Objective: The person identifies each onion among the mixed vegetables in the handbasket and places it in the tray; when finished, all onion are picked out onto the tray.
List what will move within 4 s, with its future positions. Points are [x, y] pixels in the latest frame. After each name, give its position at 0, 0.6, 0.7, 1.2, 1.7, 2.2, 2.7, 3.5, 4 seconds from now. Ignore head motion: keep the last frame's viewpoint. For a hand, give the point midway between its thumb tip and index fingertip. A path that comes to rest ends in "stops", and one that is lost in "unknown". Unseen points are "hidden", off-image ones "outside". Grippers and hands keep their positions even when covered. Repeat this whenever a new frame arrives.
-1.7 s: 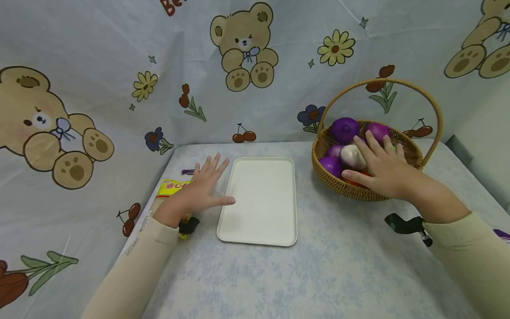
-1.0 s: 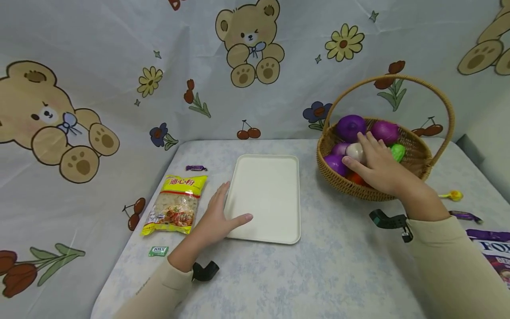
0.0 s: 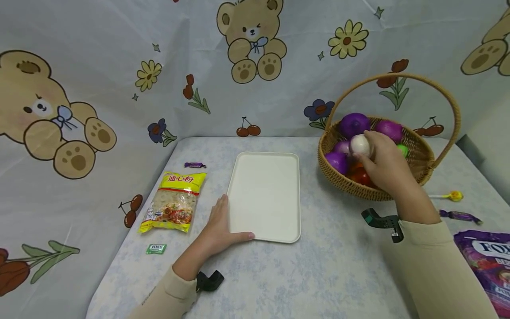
white onion: [360, 146] [311, 172] [303, 180] [284, 221] [281, 227] stops
right hand: [364, 144] [314, 174] [305, 184] [284, 226] [285, 230] [287, 227] [303, 198] [353, 139] [345, 142]

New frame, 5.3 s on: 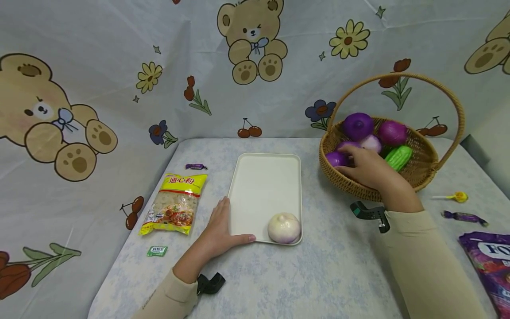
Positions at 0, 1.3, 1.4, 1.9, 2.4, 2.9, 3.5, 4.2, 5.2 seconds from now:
bright purple onion: [338, 161] [309, 161] [305, 164] [291, 184] [290, 194] [286, 200] stops
right hand: [340, 159] [315, 163] [310, 167] [294, 188] [292, 197] [288, 202] [290, 200] [306, 166] [366, 109]

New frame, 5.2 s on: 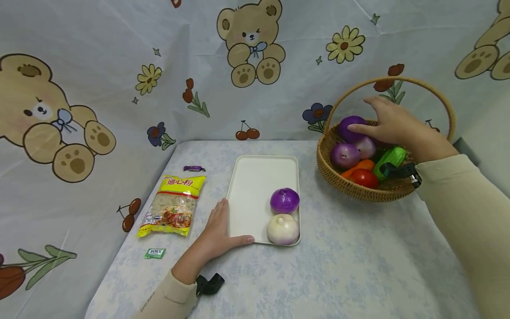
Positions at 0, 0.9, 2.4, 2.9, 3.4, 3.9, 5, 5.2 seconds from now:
dark purple onion: [351, 128] [351, 129] [330, 137] [288, 156] [279, 172] [283, 177] stops
right hand: [362, 112] [353, 125] [334, 136] [291, 154] [282, 170] [287, 173] [294, 157] [313, 142]

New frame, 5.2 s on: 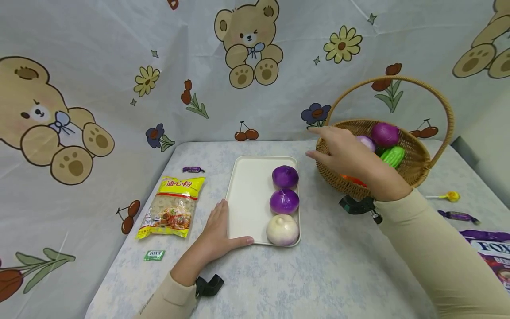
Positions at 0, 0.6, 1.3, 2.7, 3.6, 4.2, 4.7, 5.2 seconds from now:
magenta onion: [385, 135] [385, 135] [385, 135] [382, 132] [321, 151] [254, 210] [248, 221] [243, 224]
right hand: [312, 142] [366, 113] [374, 111] [380, 131] [320, 152] [253, 215] [246, 226] [244, 227]

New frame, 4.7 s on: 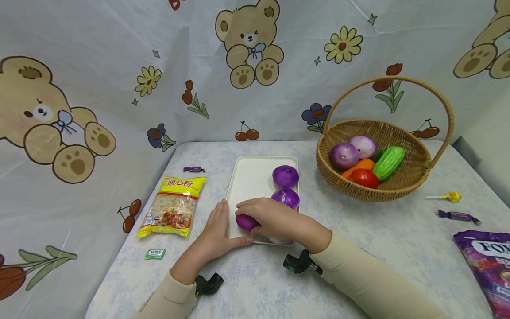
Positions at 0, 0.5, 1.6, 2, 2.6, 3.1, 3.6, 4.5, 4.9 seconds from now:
right hand: [246, 225] [244, 226] [285, 164] [330, 131] [342, 129] [345, 139] [344, 145] [346, 150] [348, 142]

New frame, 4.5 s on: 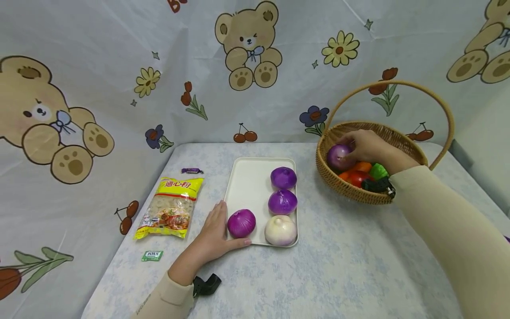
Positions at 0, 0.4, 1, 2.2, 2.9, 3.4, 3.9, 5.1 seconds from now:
light purple onion: [340, 157] [342, 148] [305, 150] [253, 198] stops
right hand: [344, 152] [345, 144] [312, 146] [254, 190] [264, 177] [289, 152] [328, 135] [354, 134]

